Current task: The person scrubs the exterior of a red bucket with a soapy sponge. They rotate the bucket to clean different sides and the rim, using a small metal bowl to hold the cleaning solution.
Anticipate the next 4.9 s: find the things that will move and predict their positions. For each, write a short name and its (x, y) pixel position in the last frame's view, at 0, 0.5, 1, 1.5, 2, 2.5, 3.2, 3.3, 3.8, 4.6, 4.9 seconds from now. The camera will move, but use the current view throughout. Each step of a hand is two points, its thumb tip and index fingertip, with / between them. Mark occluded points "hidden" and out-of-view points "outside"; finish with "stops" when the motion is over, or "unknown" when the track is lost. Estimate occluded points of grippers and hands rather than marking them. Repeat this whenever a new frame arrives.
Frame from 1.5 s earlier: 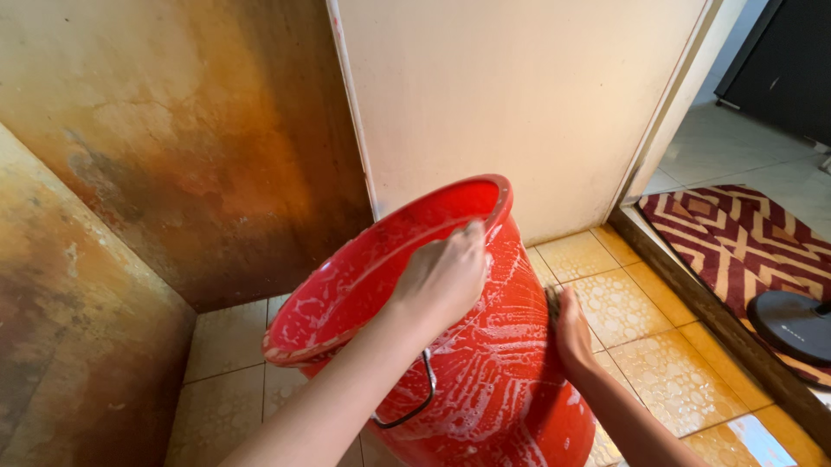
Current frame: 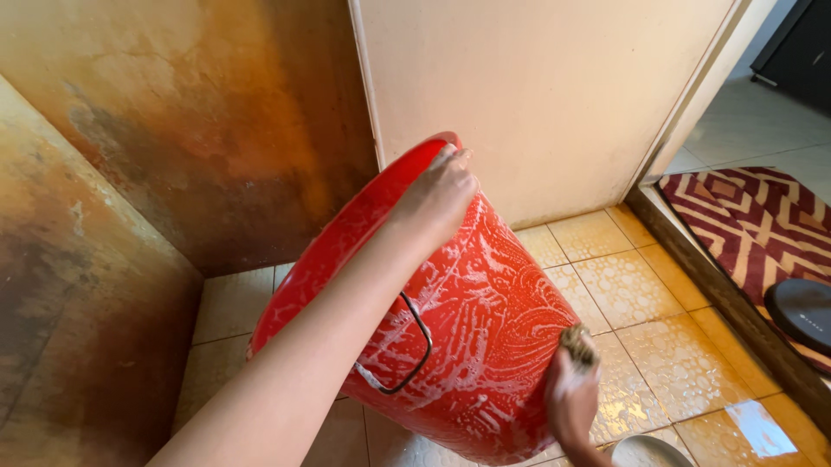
red plastic bucket: (422, 311) (417, 312) (394, 297) (404, 298) (419, 322) (423, 314) (408, 322) (411, 327) (393, 325) (391, 315) (393, 312)
soapy greenish scrubbing sponge: (578, 346) (525, 225) (535, 236) (496, 245) (542, 251) (561, 300) (521, 218) (503, 199) (504, 206) (547, 295) (567, 371)
left hand: (444, 189)/(454, 198) (476, 211)/(495, 214) (507, 211)/(524, 190) (490, 186)/(503, 156) (445, 174)/(477, 139) (416, 181)/(440, 154) (426, 197)/(429, 174) (418, 190)/(423, 180) (414, 206)/(410, 183) (408, 186)/(406, 180) (413, 183)/(414, 181)
right hand: (564, 350)/(577, 347) (511, 242)/(502, 238) (520, 237)/(524, 224) (477, 255)/(507, 224) (529, 242)/(522, 269) (559, 289)/(551, 312) (508, 210)/(500, 224) (487, 204)/(488, 214) (488, 206)/(486, 227) (546, 302)/(533, 312) (562, 343)/(561, 363)

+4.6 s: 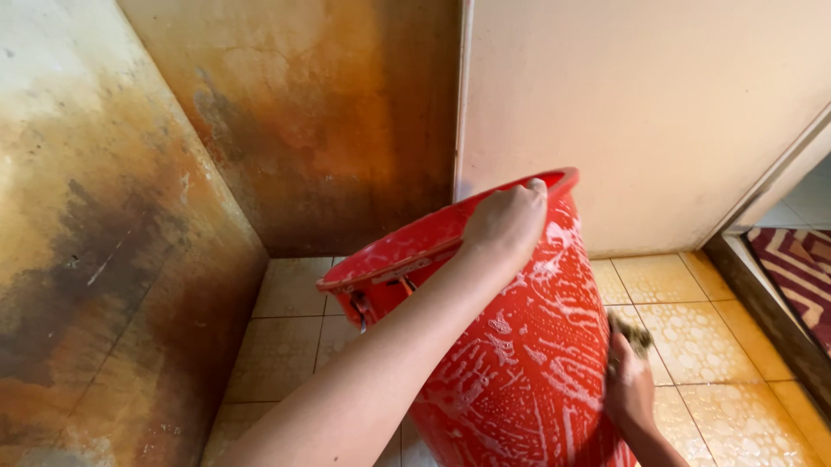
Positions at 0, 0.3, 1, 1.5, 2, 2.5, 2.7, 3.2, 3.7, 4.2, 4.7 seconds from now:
red plastic bucket: (487, 322) (490, 319) (516, 330) (511, 318) (493, 313) (492, 323) (492, 323) (499, 317) (550, 331) (589, 357) (600, 357)
soapy greenish scrubbing sponge: (630, 336) (634, 420) (669, 419) (681, 397) (645, 362) (614, 360) (664, 380) (647, 340) (765, 247) (757, 297) (746, 277)
left hand: (528, 202)/(524, 196) (534, 200)/(533, 198) (588, 206)/(585, 208) (559, 179)/(562, 192) (576, 186)/(570, 180) (561, 200)/(557, 155) (564, 206)/(563, 175) (596, 218)/(594, 180) (743, 361)/(743, 353) outside/(819, 396) outside/(810, 372)
right hand: (629, 344)/(610, 351) (632, 390)/(628, 411) (663, 401)/(643, 400) (664, 386)/(658, 394) (642, 352)/(629, 366) (613, 373)/(631, 356) (659, 374)/(655, 374) (642, 352)/(627, 350) (755, 233)/(750, 240) (763, 311)/(763, 286) (757, 291)/(752, 268)

